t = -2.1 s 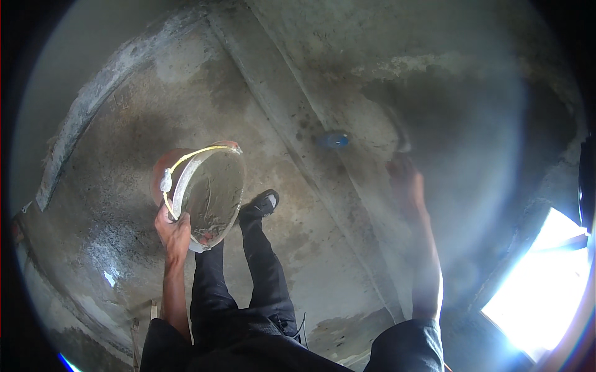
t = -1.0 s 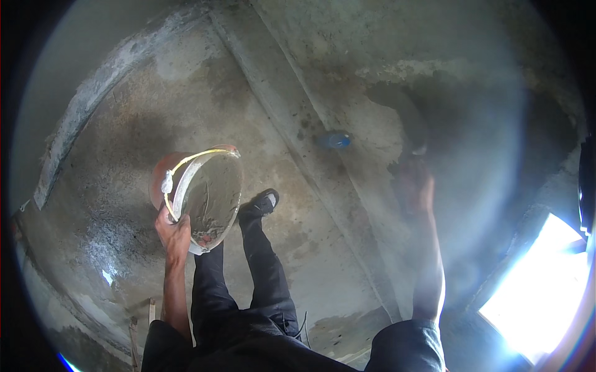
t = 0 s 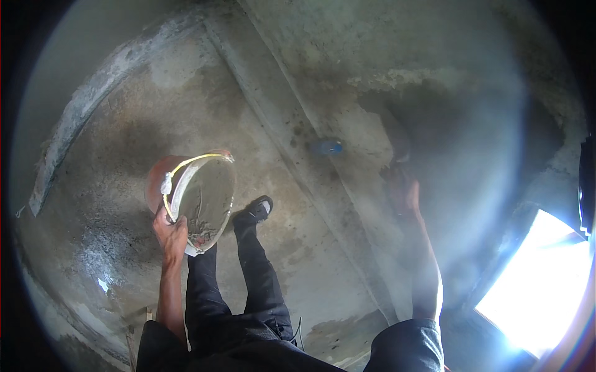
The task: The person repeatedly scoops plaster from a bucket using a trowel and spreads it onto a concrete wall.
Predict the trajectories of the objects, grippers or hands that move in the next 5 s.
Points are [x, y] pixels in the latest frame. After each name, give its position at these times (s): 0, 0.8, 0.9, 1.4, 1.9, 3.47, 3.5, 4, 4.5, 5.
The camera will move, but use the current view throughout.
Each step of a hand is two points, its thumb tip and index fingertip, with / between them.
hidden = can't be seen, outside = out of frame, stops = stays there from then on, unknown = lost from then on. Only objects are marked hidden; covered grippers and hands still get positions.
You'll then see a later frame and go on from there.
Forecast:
orange plaster bucket with yellow handle: [197, 202] [207, 212] [208, 224] [251, 362] outside outside outside outside outside outside
plastering trowel: [398, 141] [429, 174] [415, 208] [331, 337] [268, 319] [343, 314] [337, 309] [276, 298] [291, 320] [311, 277]
left hand: [179, 219]/[173, 207] [181, 221]/[173, 208] [185, 234]/[173, 218] [211, 370]/[207, 367] outside outside outside outside outside outside
right hand: [392, 170]/[393, 164] [414, 207]/[425, 193] [413, 242]/[428, 229] [318, 348]/[327, 340] [292, 329]/[298, 327] [362, 327]/[372, 324] [359, 323]/[370, 319] [286, 317]/[287, 306] [305, 339]/[303, 317] [315, 299]/[322, 285]

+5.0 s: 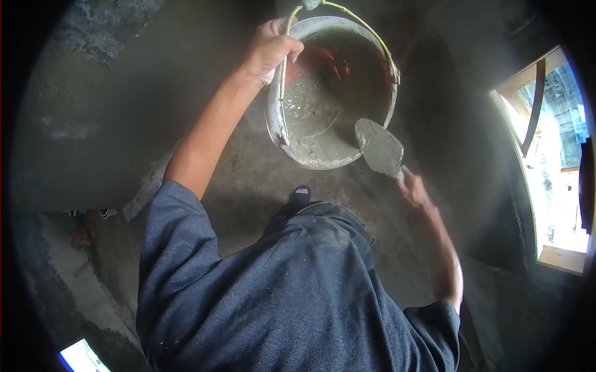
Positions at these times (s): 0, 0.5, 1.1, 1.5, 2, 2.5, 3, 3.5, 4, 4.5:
orange plaster bucket with yellow handle: [332, 93] [333, 89] [334, 84] [334, 84] [328, 91] [330, 86] [329, 91] [316, 104] [273, 153] [257, 212]
plastering trowel: [383, 152] [358, 146] [375, 133] [332, 151] [312, 147] [329, 132] [309, 137] [386, 133] [387, 137] [394, 106]
left hand: [302, 47]/[308, 34] [299, 52]/[298, 40] [318, 47]/[331, 32] [305, 55]/[318, 40] [288, 70]/[295, 60] [289, 72]/[287, 67] [295, 77]/[306, 63] [286, 88]/[292, 79] [252, 155]/[248, 148] [231, 215]/[230, 217]
right hand: [396, 178]/[400, 169] [372, 175]/[370, 188] [398, 154]/[403, 153] [353, 172]/[355, 181] [331, 167]/[331, 185] [345, 150]/[354, 165] [316, 153]/[311, 172] [383, 169]/[390, 180] [390, 156]/[391, 166] [391, 122]/[396, 127]

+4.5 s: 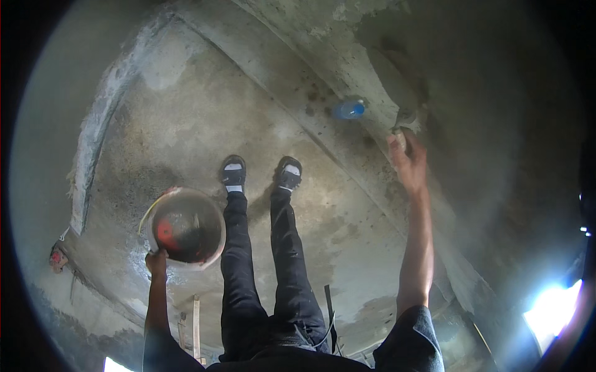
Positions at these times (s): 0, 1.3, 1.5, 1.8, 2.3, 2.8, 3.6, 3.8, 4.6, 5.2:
orange plaster bucket with yellow handle: [186, 229] [245, 175] [271, 180] [284, 188] [285, 192] [283, 190] [287, 190] [283, 189] [274, 194] [258, 193]
plastering trowel: [402, 97] [398, 115] [393, 113] [409, 110] [424, 146] [417, 119] [442, 139] [405, 128] [284, 194] [271, 181]
left hand: [163, 251]/[162, 251] [215, 217]/[206, 202] [237, 217]/[231, 205] [251, 217]/[249, 207] [253, 215]/[250, 211] [250, 214]/[249, 211] [252, 213]/[249, 211] [250, 213]/[246, 211] [239, 217]/[238, 207] [224, 217]/[224, 207]
right hand: [390, 139]/[392, 137] [396, 142]/[393, 145] [386, 145]/[387, 145] [401, 145]/[405, 140] [420, 181]/[427, 171] [421, 154]/[431, 143] [427, 175]/[442, 161] [408, 174]/[420, 161] [315, 205]/[321, 200] [352, 119]/[362, 108]

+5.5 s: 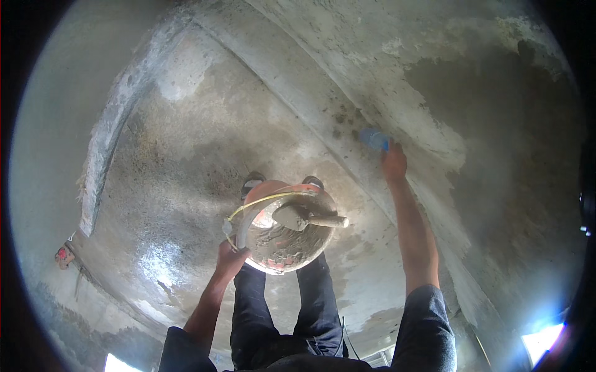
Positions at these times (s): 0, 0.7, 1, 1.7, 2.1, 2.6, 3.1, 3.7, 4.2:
orange plaster bucket with yellow handle: [286, 226] [287, 224] [290, 223] [286, 223] [293, 228] [326, 262] outside hidden outside
plastering trowel: [300, 219] [300, 219] [300, 219] [300, 219] [305, 215] [313, 224] [320, 264] outside outside
small blue plastic bottle: [375, 140] [291, 50] [283, 30] [275, 29] [275, 29] [275, 29] hidden hidden hidden
left hand: [247, 250]/[248, 243] [250, 253]/[249, 246] [254, 252]/[254, 243] [255, 251]/[253, 242] [254, 254]/[253, 247] [261, 279]/[251, 263] unknown
right hand: [381, 150]/[388, 138] [302, 53]/[302, 43] [291, 28]/[293, 18] [297, 82]/[292, 51] [339, 234]/[342, 217] [348, 266]/[359, 247] [355, 309]/[380, 268] [464, 369]/[488, 370] outside

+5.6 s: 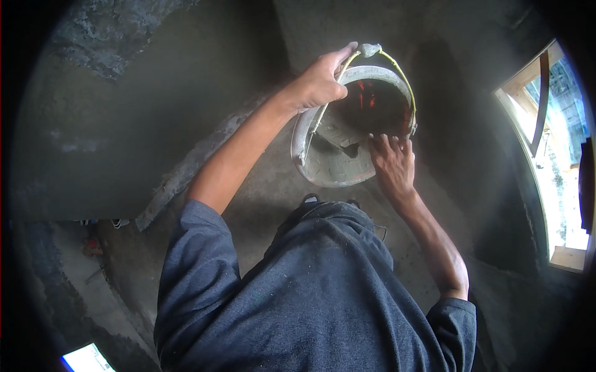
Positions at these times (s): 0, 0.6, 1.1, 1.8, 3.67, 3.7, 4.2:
orange plaster bucket with yellow handle: [352, 126] [350, 133] [345, 135] [332, 132] [293, 162] stops
plastering trowel: [337, 147] [331, 151] [327, 158] [361, 160] [358, 107] [361, 113] [386, 108]
left hand: [341, 90]/[353, 47] [341, 92]/[357, 50] [342, 96]/[354, 54] [318, 112]/[330, 89] [274, 143]/[276, 145] [274, 144]/[275, 145] [270, 147]/[267, 147]
right hand: [379, 154]/[375, 138] [374, 153]/[369, 142] [369, 171]/[365, 158] [360, 193]/[366, 187] [332, 97]/[345, 111] [337, 100]/[346, 115] [356, 100]/[365, 113]

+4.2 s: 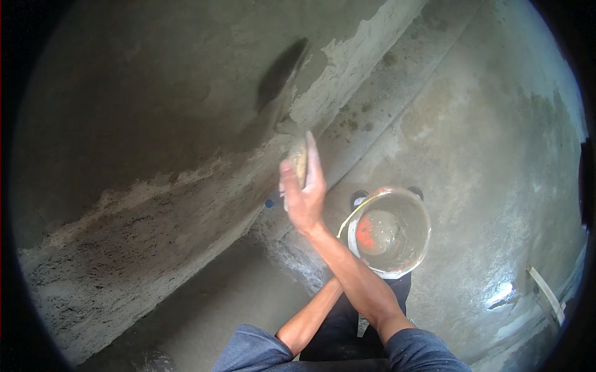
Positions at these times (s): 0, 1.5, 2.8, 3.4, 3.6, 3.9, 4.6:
orange plaster bucket with yellow handle: [389, 232] [396, 228] [389, 229] [388, 232] [391, 236] [385, 235] [374, 237]
plastering trowel: [291, 95] [330, 87] [228, 151] [210, 174] [266, 161] [211, 175] [270, 148]
left hand: [365, 261]/[364, 263] [372, 252]/[374, 247] [366, 259]/[367, 259] [362, 260]/[364, 262] [362, 263]/[362, 266] [358, 262]/[358, 263] [338, 259]/[334, 259]
right hand: [286, 160]/[308, 135] [309, 123]/[317, 118] [210, 221]/[230, 203] [204, 243]/[220, 227] [238, 199]/[252, 194] [201, 246]/[216, 232] [248, 194]/[259, 188]

